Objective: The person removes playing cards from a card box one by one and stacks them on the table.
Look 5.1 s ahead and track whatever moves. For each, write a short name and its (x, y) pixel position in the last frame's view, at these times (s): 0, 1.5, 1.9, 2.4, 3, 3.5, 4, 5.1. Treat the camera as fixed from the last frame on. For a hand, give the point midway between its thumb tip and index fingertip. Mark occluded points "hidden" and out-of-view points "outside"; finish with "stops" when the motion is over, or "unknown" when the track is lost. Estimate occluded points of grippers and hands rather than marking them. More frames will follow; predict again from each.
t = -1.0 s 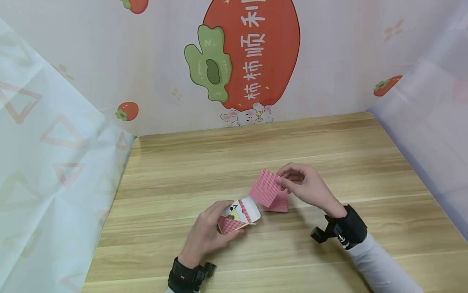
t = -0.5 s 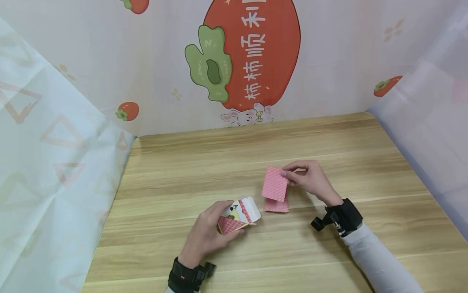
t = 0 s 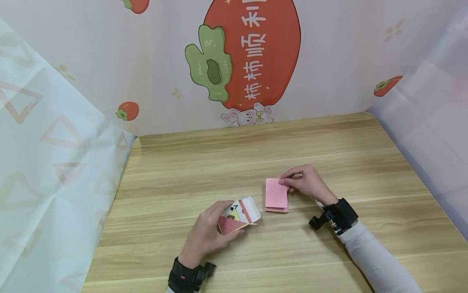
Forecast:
red-backed playing card: hidden hidden hidden hidden (246, 216) (251, 214) (258, 205) (276, 197)
right hand: (278, 183) (275, 185) (264, 191) (246, 218) (247, 218) (253, 213) (265, 195) (276, 186)

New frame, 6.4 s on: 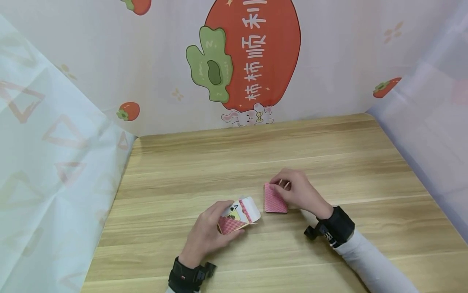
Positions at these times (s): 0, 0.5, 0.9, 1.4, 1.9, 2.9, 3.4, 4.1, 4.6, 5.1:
red-backed playing card: hidden hidden hidden (248, 213) (249, 212) (262, 193) (276, 188) (275, 196) stops
right hand: (268, 188) (253, 208) (248, 222) (248, 220) (251, 217) (269, 185) (277, 177) (275, 186) stops

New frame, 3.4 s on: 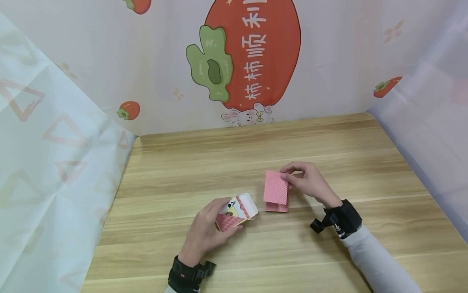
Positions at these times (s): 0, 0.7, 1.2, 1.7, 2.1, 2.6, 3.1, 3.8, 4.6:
red-backed playing card: (276, 187) (275, 195) (274, 196) (275, 197) (273, 191) stops
red-backed playing card: hidden hidden hidden hidden hidden hidden hidden (248, 212) (257, 197)
left hand: (233, 215) (232, 215) (233, 215) (233, 216) (235, 219) (237, 221) (240, 224) (239, 223) (233, 215)
right hand: (277, 177) (275, 185) (274, 186) (274, 186) (268, 189) (249, 214) (249, 222) (249, 219) (264, 190)

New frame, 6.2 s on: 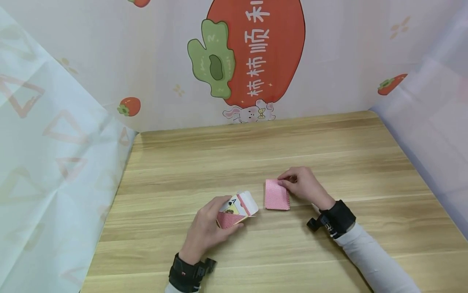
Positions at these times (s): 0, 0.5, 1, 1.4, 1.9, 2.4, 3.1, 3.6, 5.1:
red-backed playing card: (277, 194) (276, 193) (262, 194) (262, 194) (262, 194) (262, 194) (262, 194) hidden hidden
red-backed playing card: hidden hidden hidden hidden (250, 206) (254, 202) (271, 190) (275, 191) hidden
right hand: (275, 183) (275, 183) (256, 195) (248, 211) (248, 210) (257, 198) (272, 179) (276, 181) (256, 198)

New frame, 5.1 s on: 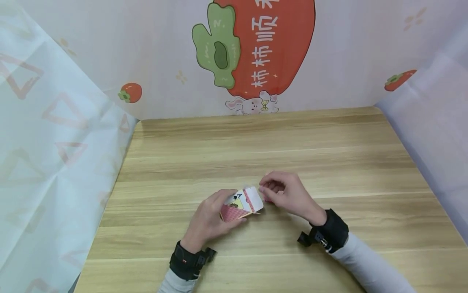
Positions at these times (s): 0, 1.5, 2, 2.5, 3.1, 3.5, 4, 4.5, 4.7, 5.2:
red-backed playing card: hidden (256, 200) (261, 189) (274, 169) (277, 173) (277, 183) (277, 186) (276, 187) (276, 187) (276, 179)
right hand: (257, 191) (254, 197) (265, 184) (282, 167) (281, 165) (276, 172) (275, 175) (274, 176) (274, 176) (267, 176)

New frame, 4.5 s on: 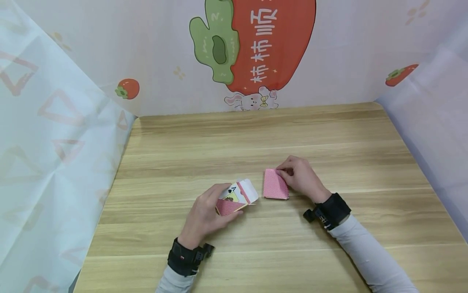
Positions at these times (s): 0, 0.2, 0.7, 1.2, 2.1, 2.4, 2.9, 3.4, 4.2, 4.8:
red-backed playing card: hidden hidden hidden hidden (252, 199) (252, 199) (254, 192) (259, 180) (276, 181) (276, 184)
left hand: (233, 200) (233, 200) (234, 202) (238, 208) (240, 211) (239, 209) (235, 204) stops
right hand: (274, 173) (274, 173) (267, 173) (251, 199) (250, 204) (250, 204) (255, 190) (266, 173) (276, 170) (277, 173)

